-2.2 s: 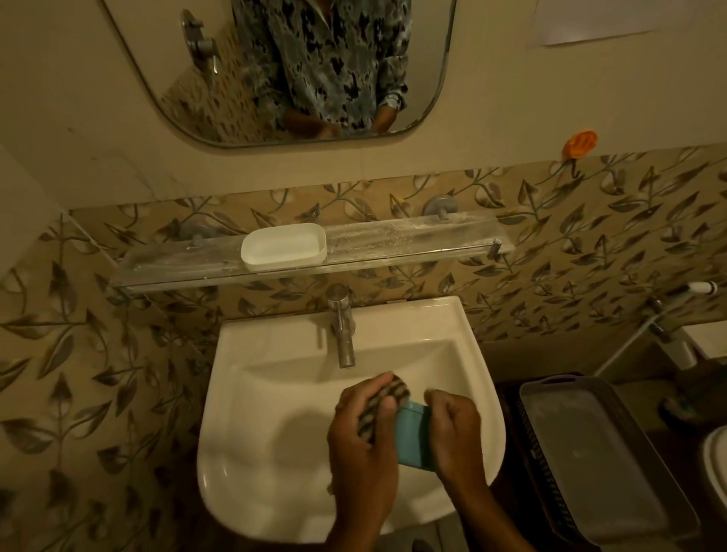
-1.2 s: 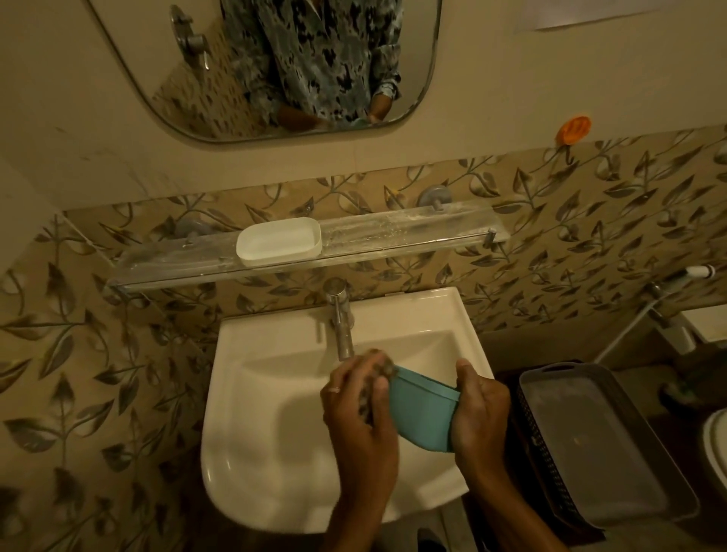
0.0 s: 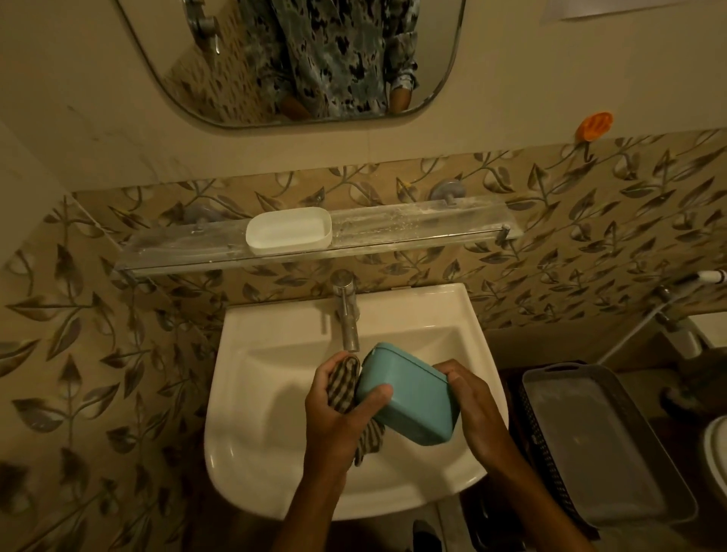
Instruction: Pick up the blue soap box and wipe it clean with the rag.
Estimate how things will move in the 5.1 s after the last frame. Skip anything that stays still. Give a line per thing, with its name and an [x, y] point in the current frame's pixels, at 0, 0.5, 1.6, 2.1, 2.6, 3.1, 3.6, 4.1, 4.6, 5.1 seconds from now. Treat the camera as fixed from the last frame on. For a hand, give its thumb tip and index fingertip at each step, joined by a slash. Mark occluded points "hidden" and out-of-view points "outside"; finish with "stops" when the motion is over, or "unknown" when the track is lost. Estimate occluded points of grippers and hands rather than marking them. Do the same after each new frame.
blue plastic soap box: [407, 393] [430, 398] [423, 324] [434, 328] [433, 328] [428, 325] [440, 362] [441, 362] [449, 370] [449, 356]
striped checkered rag: [352, 404] [379, 425] [423, 341] [434, 355] [433, 357] [368, 366] [419, 336] [415, 342] [348, 354] [398, 316]
left hand: [390, 393]/[350, 350] [362, 378]/[358, 349] [433, 343]/[427, 306] [441, 350]/[438, 318] [453, 361]/[458, 329] [454, 354]/[460, 324] [405, 329]/[417, 314] [397, 335]/[409, 316] [318, 317]/[320, 301] [411, 318]/[409, 283]
right hand: [449, 369]/[425, 384] [461, 366]/[454, 389] [455, 316]/[454, 336] [467, 318]/[464, 340] [474, 319]/[469, 345] [471, 323]/[468, 350] [472, 338]/[466, 359] [474, 338]/[467, 360] [489, 333]/[443, 330] [488, 339]/[445, 328]

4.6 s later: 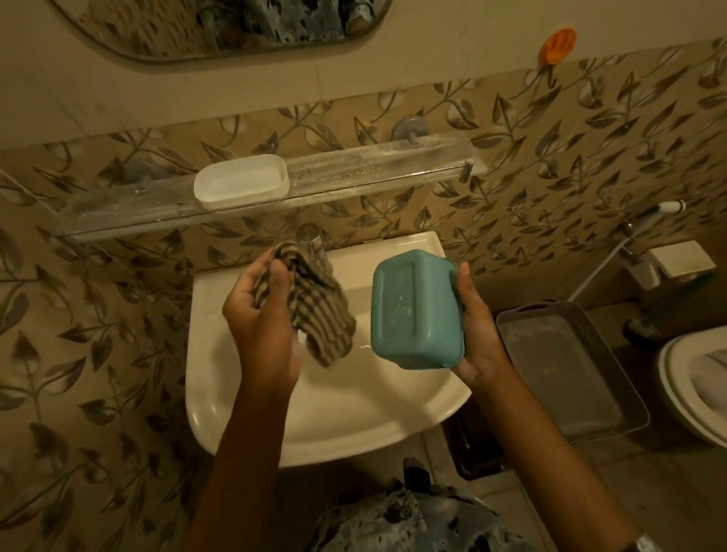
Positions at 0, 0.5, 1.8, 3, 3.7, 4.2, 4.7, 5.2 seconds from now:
blue plastic soap box: [417, 310] [416, 296] [409, 313] [423, 297] [425, 296] [437, 309] [419, 303] [374, 323]
striped checkered rag: [312, 302] [357, 256] [385, 263] [379, 306] [416, 337] [394, 340] [339, 363] [342, 403]
left hand: [277, 265]/[278, 250] [370, 256]/[366, 221] [380, 269]/[390, 238] [373, 311]/[384, 284] [426, 336]/[438, 312] [407, 336]/[424, 319] [334, 306]/[335, 292] [348, 326]/[356, 323]
right hand: [453, 269]/[409, 272] [453, 276]/[410, 268] [440, 277]/[405, 271] [464, 272]/[430, 263] [467, 278]/[428, 275] [477, 285]/[438, 279] [434, 282]/[424, 268] [378, 362]/[361, 345]

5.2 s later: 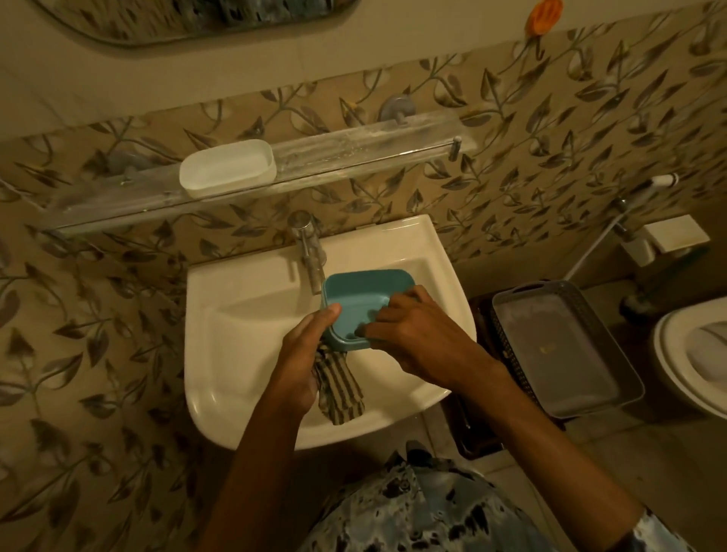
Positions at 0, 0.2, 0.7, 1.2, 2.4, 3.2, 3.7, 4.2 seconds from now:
blue plastic soap box: [367, 305] [375, 310] [401, 312] [413, 317] [413, 320] [395, 302] [390, 309] [382, 332]
striped checkered rag: [337, 385] [337, 385] [310, 350] [376, 291] [403, 316] [415, 315] [373, 344] [385, 345]
left hand: [340, 308]/[350, 307] [339, 312]/[353, 314] [298, 308]/[293, 291] [385, 312]/[365, 282] [402, 332]/[386, 297] [422, 316]/[412, 303] [381, 333]/[392, 315] [369, 345]/[392, 320]
right hand: [373, 343]/[355, 327] [396, 314]/[405, 260] [430, 297]/[405, 289] [427, 304]/[428, 287] [438, 305]/[433, 293] [430, 299]/[426, 289] [411, 309]/[418, 277] [405, 317]/[369, 313]

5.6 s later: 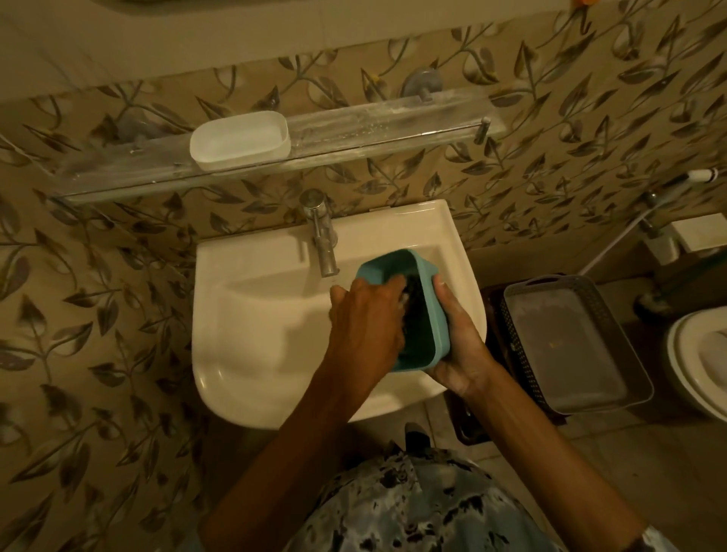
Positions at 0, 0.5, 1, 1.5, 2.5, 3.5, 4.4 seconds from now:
blue plastic soap box: [407, 310] [392, 287] [384, 291] [392, 296] [400, 298] [400, 269] [403, 275]
striped checkered rag: [406, 300] [402, 323] [383, 325] [377, 336] [388, 318] [389, 302] [368, 273]
left hand: [404, 319]/[407, 289] [408, 322]/[417, 305] [373, 328]/[387, 308] [365, 275]/[392, 268] [405, 296]/[412, 280] [405, 324]/[418, 307] [413, 280]/[399, 256]
right hand: [429, 277]/[386, 288] [413, 256]/[387, 259] [400, 260]/[376, 260] [401, 275]/[386, 269] [411, 271]/[390, 273] [421, 236]/[392, 248] [401, 287]/[417, 236]

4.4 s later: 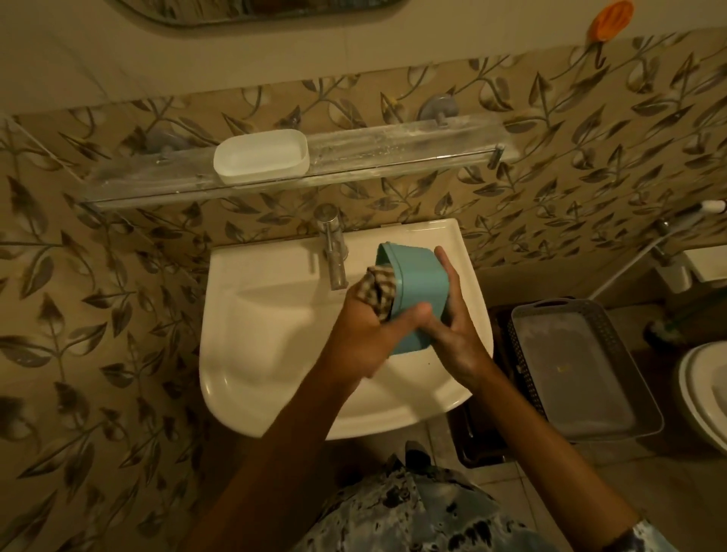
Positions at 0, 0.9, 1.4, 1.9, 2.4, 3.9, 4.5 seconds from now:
blue plastic soap box: [412, 294] [403, 321] [419, 306] [407, 305] [398, 291] [414, 316] [434, 316]
striped checkered rag: [378, 290] [384, 336] [387, 324] [387, 318] [368, 289] [398, 301] [346, 328]
left hand: [423, 299]/[410, 274] [402, 323]/[401, 305] [424, 362]/[419, 324] [395, 297]/[409, 289] [401, 331]/[403, 303] [419, 314]/[424, 318] [328, 338]/[326, 327]
right hand: [410, 306]/[428, 255] [419, 313]/[413, 283] [439, 293]/[420, 269] [425, 295]/[416, 262] [414, 284]/[406, 251] [426, 323]/[409, 278] [446, 321]/[433, 292]

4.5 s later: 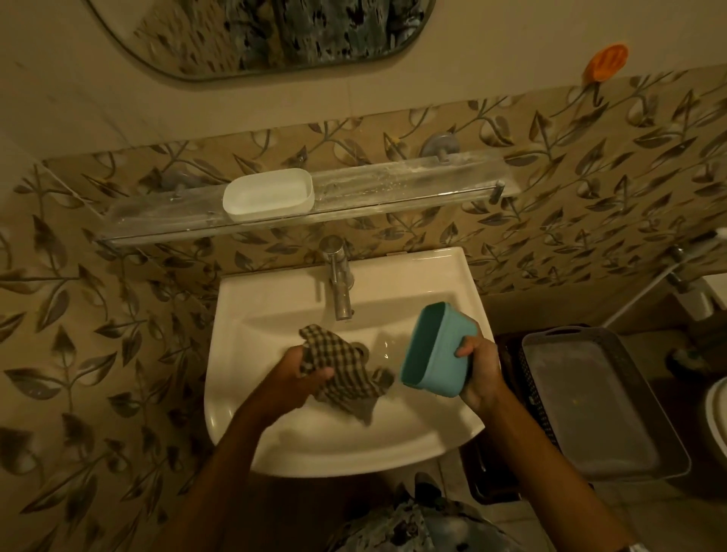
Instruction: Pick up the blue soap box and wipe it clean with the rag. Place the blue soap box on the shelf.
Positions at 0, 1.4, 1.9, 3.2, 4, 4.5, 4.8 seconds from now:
blue plastic soap box: [438, 349] [420, 322] [370, 244] [356, 169] stops
striped checkered rag: [344, 371] [280, 272] [280, 272] [280, 272] [308, 276] [307, 292] [300, 295]
left hand: [331, 372]/[330, 359] [323, 319]/[328, 324] [351, 266]/[326, 228] [338, 196]/[313, 146] [309, 295]/[290, 272] [309, 296]/[301, 283] [284, 270]/[293, 274]
right hand: [450, 356]/[438, 324] [434, 330]/[430, 295] [396, 258]/[422, 224] [383, 193]/[389, 153] [402, 265]/[405, 238] [381, 323]/[385, 300] [345, 322]/[348, 311]

